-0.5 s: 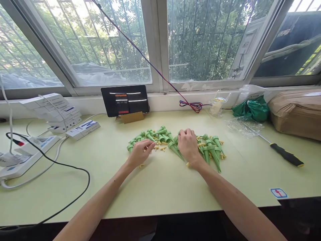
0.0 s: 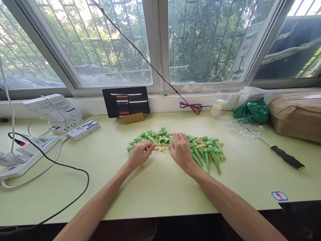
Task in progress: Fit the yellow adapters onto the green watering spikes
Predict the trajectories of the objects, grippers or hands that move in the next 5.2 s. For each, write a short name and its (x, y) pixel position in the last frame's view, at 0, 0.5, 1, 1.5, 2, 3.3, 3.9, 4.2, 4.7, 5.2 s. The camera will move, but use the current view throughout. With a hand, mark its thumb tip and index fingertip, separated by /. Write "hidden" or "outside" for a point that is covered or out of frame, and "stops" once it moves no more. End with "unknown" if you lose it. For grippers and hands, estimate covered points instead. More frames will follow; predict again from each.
green watering spike: (165, 140) (165, 140) (165, 140) (164, 140) (165, 142) (156, 147) (146, 138) (148, 142) (151, 147) (152, 149)
left hand: (156, 145)/(154, 151) (157, 146)/(155, 152) (157, 146)/(155, 153) (157, 146)/(155, 153) (157, 147)/(155, 153) (155, 147)/(159, 145) (151, 140)/(149, 140) (152, 140)/(150, 133) (153, 140)/(155, 142) (154, 141)/(156, 141)
right hand: (172, 141)/(170, 137) (172, 147)/(168, 142) (166, 148)/(166, 144) (168, 146)/(166, 144) (167, 147)/(167, 143) (159, 152)/(158, 143) (162, 154)/(159, 149) (160, 158)/(158, 154) (164, 155)/(159, 155) (165, 157)/(161, 159)

